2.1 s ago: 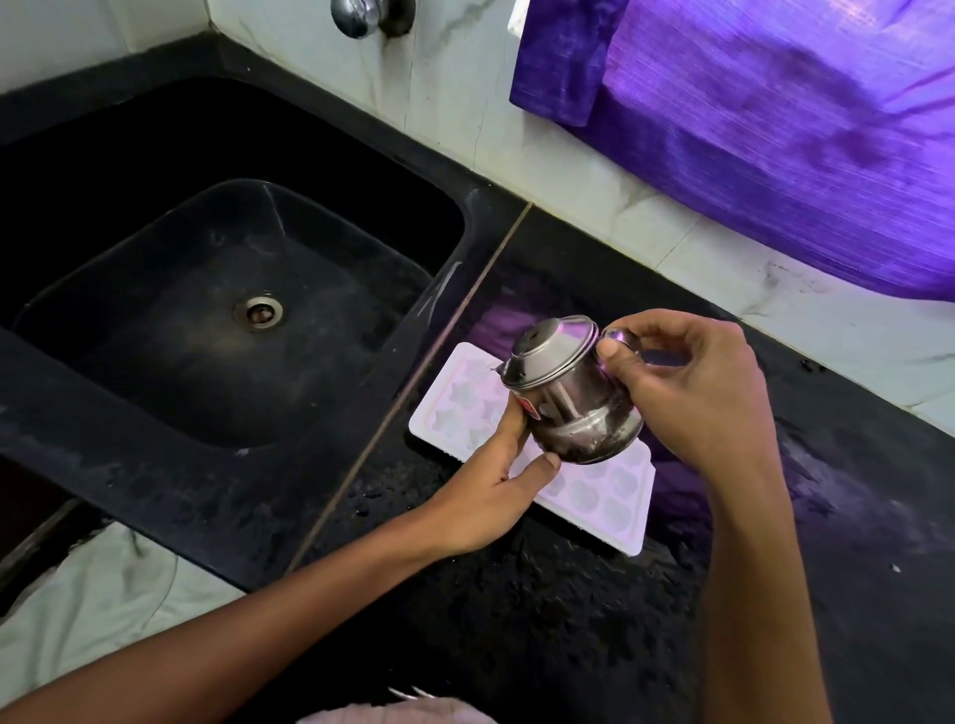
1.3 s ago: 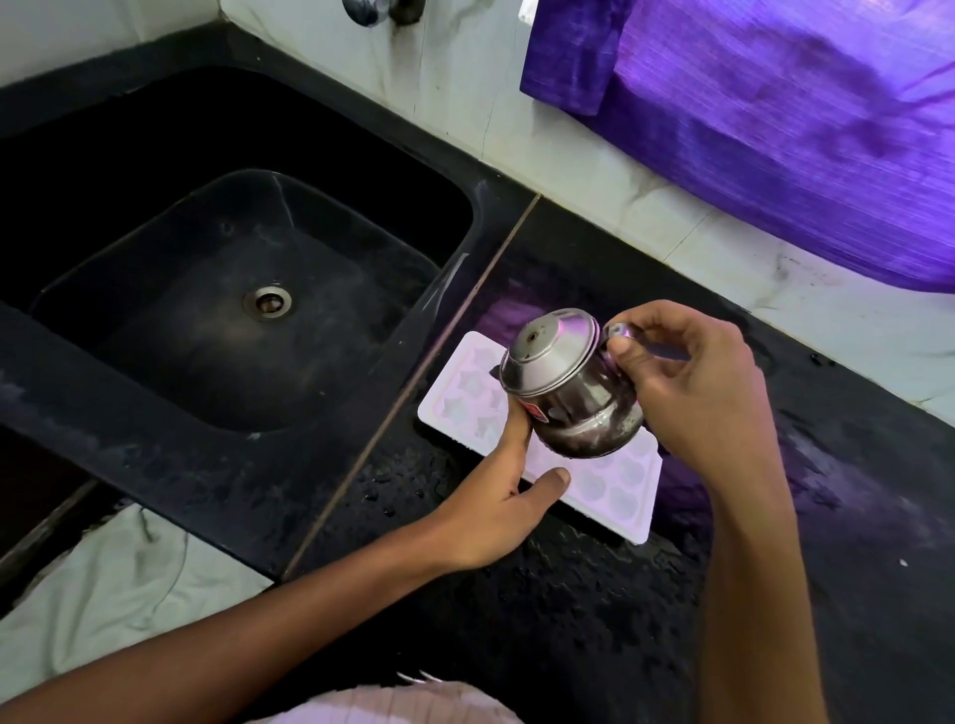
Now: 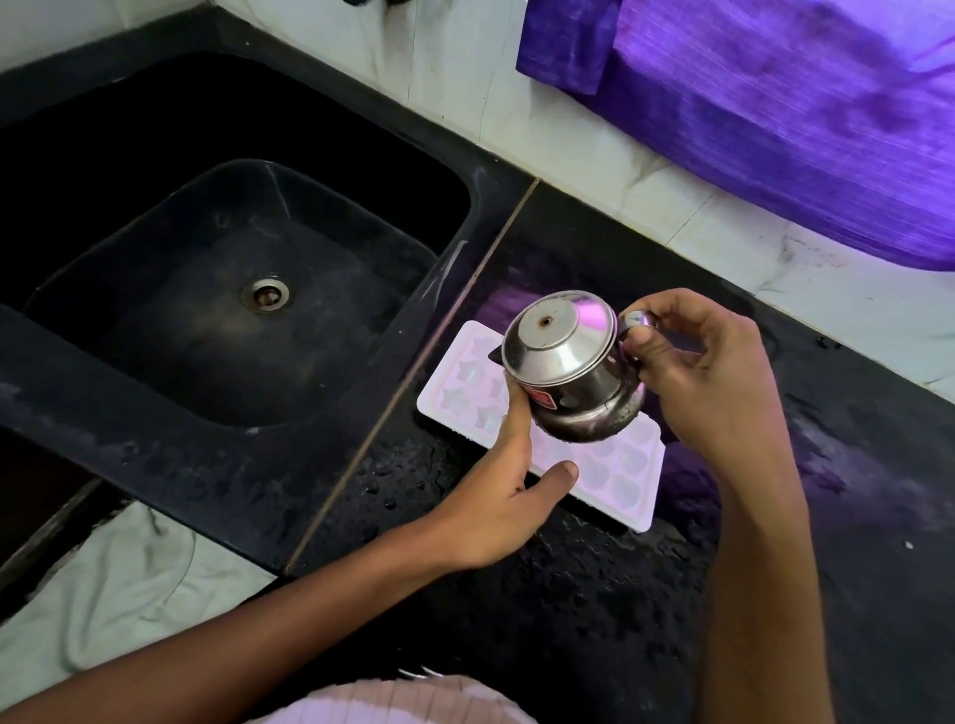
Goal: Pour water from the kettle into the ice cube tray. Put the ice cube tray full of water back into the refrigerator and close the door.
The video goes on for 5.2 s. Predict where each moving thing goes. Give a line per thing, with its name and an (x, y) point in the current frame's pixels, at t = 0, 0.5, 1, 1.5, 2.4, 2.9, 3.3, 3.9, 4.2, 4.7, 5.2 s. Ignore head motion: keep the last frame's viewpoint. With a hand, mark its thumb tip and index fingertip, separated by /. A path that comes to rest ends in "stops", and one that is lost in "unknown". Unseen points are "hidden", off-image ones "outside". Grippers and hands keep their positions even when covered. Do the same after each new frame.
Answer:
small steel kettle: (571, 367) (594, 309) (613, 214) (603, 207) (610, 234) stops
white ice cube tray: (540, 436) (540, 436) (540, 436) (540, 436) (540, 436) (540, 436) (548, 415) (570, 420) (563, 424) (497, 410) (159, 414)
left hand: (579, 463)/(525, 354) (571, 382)/(541, 297) (574, 257)/(561, 209) (575, 236)/(562, 202) (503, 275)/(498, 240) (447, 351)/(444, 316) (426, 375)/(432, 353) (452, 376)/(458, 355) (444, 384)/(452, 361) (363, 384)/(373, 357) outside
right hand: (629, 323)/(616, 319) (657, 299)/(649, 291) (655, 243)/(656, 226) (635, 237)/(636, 222) (633, 336)/(645, 309) (668, 461)/(671, 440) (646, 482)/(638, 468) (671, 489)/(664, 471) (662, 491)/(652, 471) (609, 465)/(599, 447) (349, 405)/(334, 384)

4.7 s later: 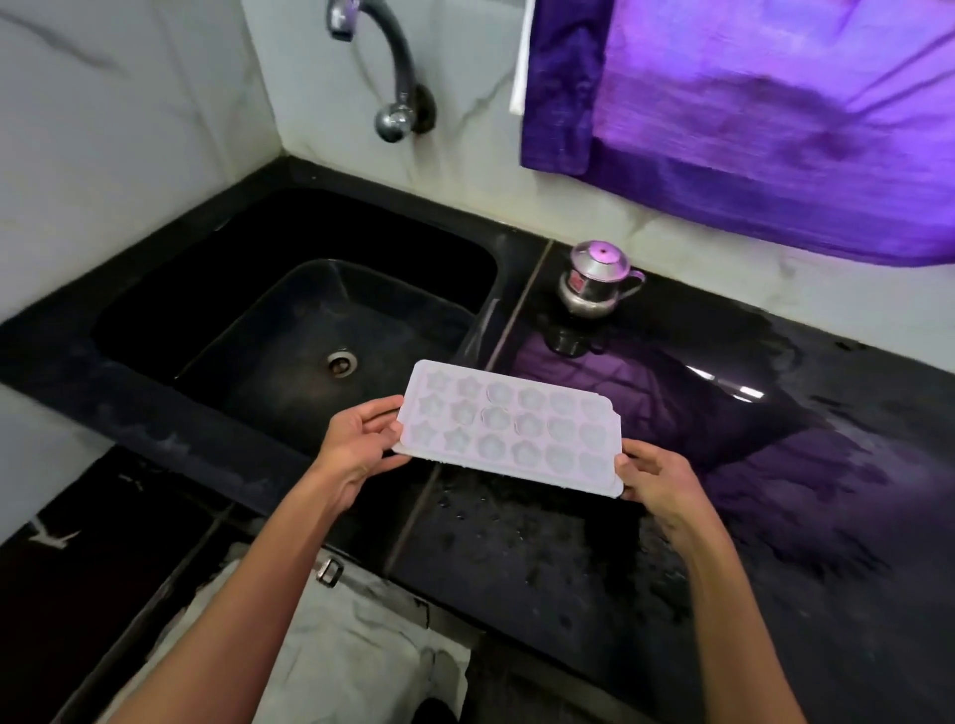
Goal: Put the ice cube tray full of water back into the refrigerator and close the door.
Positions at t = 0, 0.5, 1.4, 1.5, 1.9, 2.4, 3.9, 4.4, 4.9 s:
white ice cube tray: (510, 427) (222, 477) hidden hidden hidden hidden hidden hidden hidden
left hand: (399, 423)/(404, 402) (108, 551)/(98, 519) unknown
right hand: (617, 458)/(607, 445) (390, 441)/(376, 427) outside outside unknown

